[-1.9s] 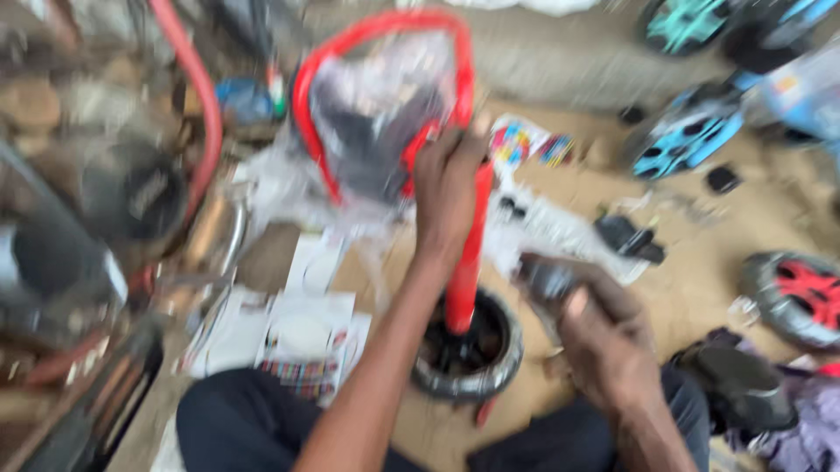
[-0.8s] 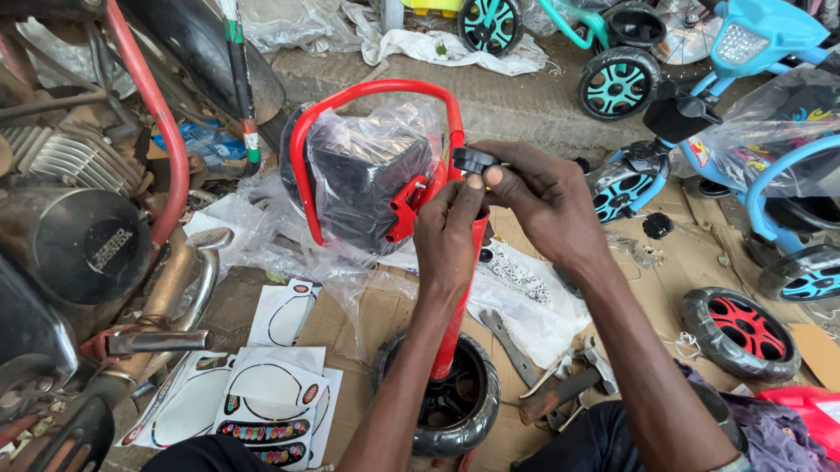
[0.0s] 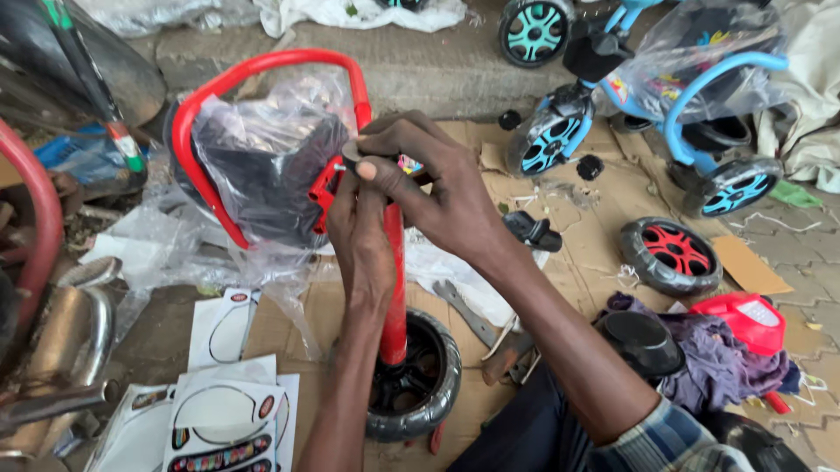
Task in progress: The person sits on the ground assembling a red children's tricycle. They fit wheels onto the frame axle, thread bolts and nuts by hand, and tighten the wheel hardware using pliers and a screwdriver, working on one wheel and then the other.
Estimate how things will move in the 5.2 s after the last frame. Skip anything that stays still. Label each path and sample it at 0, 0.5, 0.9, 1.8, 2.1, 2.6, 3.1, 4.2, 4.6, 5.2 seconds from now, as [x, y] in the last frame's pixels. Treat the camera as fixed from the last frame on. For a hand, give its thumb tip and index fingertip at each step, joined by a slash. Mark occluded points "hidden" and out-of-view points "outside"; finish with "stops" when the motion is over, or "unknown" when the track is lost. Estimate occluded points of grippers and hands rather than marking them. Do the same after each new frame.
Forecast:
red tricycle frame with seat: [394, 236] [389, 238] [393, 223] [388, 227] [389, 231] [378, 242] [376, 246] [379, 260] stops
black round end cap: [360, 153] [379, 166] [380, 160] [384, 182] [386, 201] [379, 202] [377, 197] [370, 190] [375, 186] [374, 183]
flat metal wrench: [465, 312] [465, 312] [465, 312] [465, 312] [465, 312] [465, 312] [465, 312] [483, 311] [484, 177] [473, 84]
left hand: [367, 172]/[385, 150] [350, 154]/[384, 148] [350, 157]/[384, 172] [355, 174]/[375, 179] [354, 180]/[370, 176] [351, 182]/[377, 166] [342, 180]/[377, 193] [390, 197]/[375, 170] [405, 202]/[375, 166] [404, 199]/[375, 166]
right hand: [368, 170]/[366, 147] [388, 160]/[366, 142] [431, 67]/[408, 82] [405, 47]/[440, 107] [398, 66]/[424, 135] [416, 85]/[432, 153] [488, 148]/[471, 183] [462, 291]/[467, 285] [484, 192]/[481, 185] [447, 129]/[463, 152]

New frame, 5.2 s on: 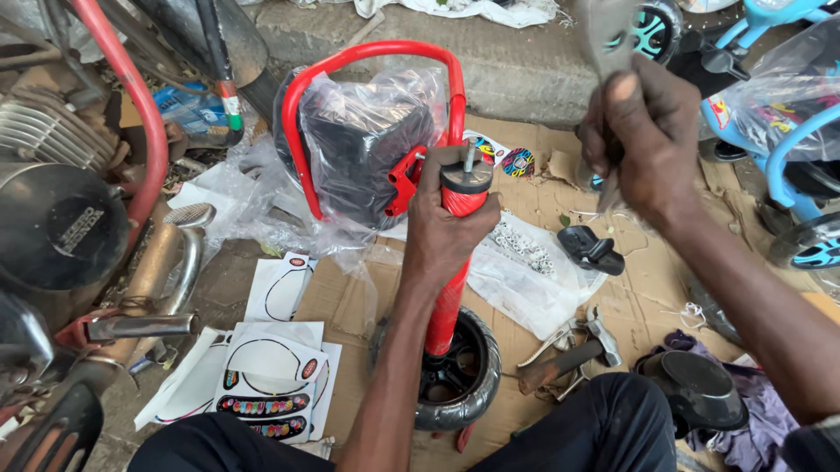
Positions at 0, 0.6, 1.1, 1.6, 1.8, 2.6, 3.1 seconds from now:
red tricycle frame with seat: [457, 262] [473, 230] [470, 231] [465, 218] [464, 218] [459, 251] [457, 224]
flat metal wrench: [610, 79] [552, 65] [497, 158] [595, 201] [550, 135] [523, 340] [554, 352]
left hand: [496, 198]/[471, 157] [473, 173]/[439, 170] [469, 175]/[434, 165] [498, 203]/[453, 152] [496, 202]/[452, 152] [492, 207]/[461, 182] [496, 199]/[469, 174]
right hand: [564, 126]/[573, 155] [558, 97]/[567, 106] [521, 179]/[535, 176] [578, 118]/[586, 138] [539, 154]/[560, 163] [520, 324]/[519, 321] [463, 145]/[451, 149]

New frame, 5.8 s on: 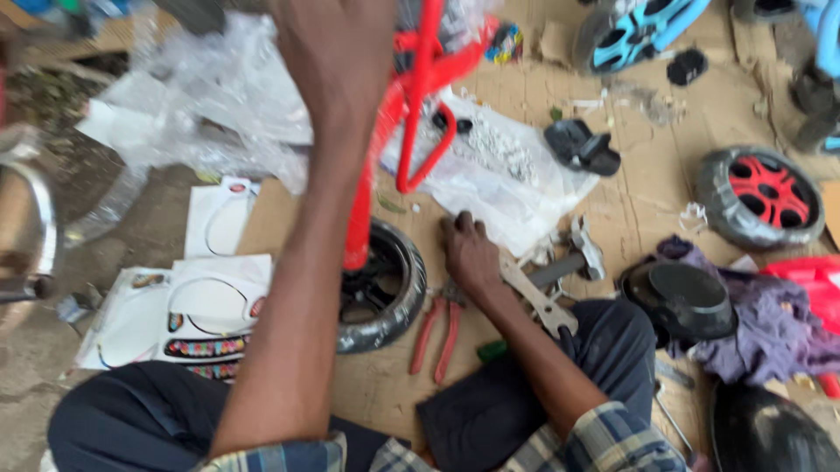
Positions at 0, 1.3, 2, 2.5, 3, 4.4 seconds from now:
red tricycle frame with seat: [378, 131] [420, 86] [349, 139] [351, 144] [364, 126] [405, 104]
black wheel with red hub: [761, 195] [761, 195] [761, 195] [757, 179] outside hidden
left hand: outside outside [358, 9]/outside [381, 10]/outside outside outside
right hand: [450, 243]/[448, 223] outside [624, 173]/[676, 136] [695, 213]/[733, 181] outside outside

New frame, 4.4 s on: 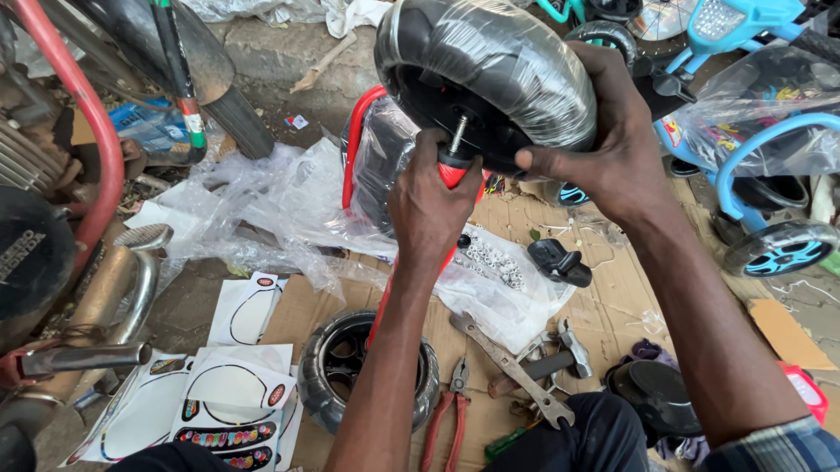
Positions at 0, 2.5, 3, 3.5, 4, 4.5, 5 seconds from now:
red tricycle frame with seat: [427, 229] hidden [422, 233] [421, 268] stops
black wheel with red hub: [486, 79] hidden hidden hidden outside [437, 464] [434, 461]
right hand: [514, 167]/[553, 61] [495, 270]/[497, 269] [547, 333]/[551, 320] [580, 346]/[579, 344] [552, 363]/[554, 361] [517, 415]/[512, 408] [494, 433]/[491, 424]

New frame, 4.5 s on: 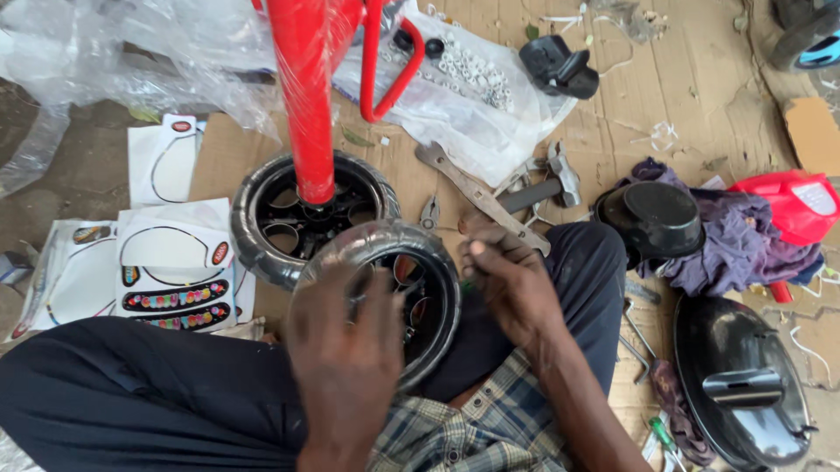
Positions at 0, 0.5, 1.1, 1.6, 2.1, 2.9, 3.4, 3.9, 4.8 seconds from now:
red tricycle frame with seat: [306, 72] [306, 72] [306, 72] [306, 72] [306, 72] outside outside [324, 39] [333, 21]
black wheel with red hub: [377, 304] [375, 301] [391, 303] [429, 253] outside outside outside hidden outside
left hand: [396, 299]/[371, 269] [423, 276]/[421, 264] [380, 285]/[339, 229] [384, 271]/[348, 209] outside outside outside outside outside
right hand: [478, 247]/[473, 239] [449, 266]/[447, 258] [451, 153]/[452, 153] [504, 210]/[483, 194] outside outside outside unknown

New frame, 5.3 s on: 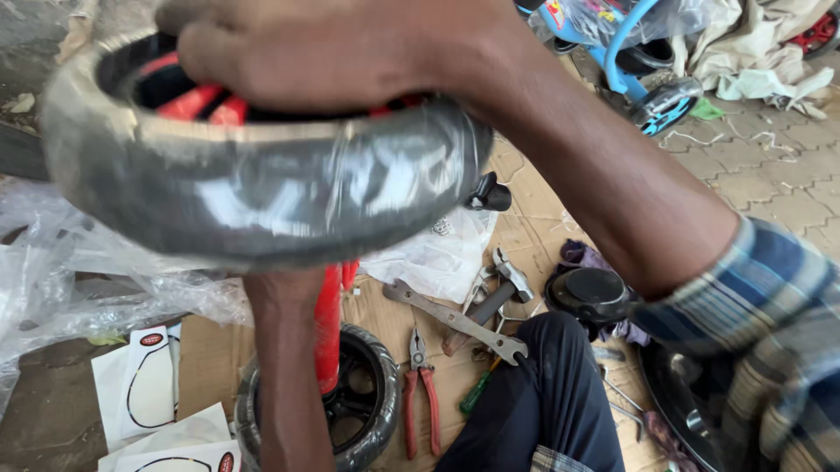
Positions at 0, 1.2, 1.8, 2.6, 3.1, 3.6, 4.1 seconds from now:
red tricycle frame with seat: [328, 288] [327, 338] [330, 432] [333, 399] [350, 410] [342, 401] [298, 314]
black wheel with red hub: [269, 144] [276, 199] [228, 258] [254, 212] [201, 247] [186, 248] [251, 249]
left hand: [324, 202]/[293, 191] [320, 236]/[281, 199] outside/[11, 0] [191, 65]/[173, 45] [145, 27]/[174, 67] [163, 114]/[155, 96] [201, 62]/[160, 76]
right hand: [200, 69]/[205, 58] [229, 154]/[212, 109] [114, 187]/[139, 155] outside [203, 131]/[191, 35] [203, 126]/[214, 72] [262, 110]/[243, 46]

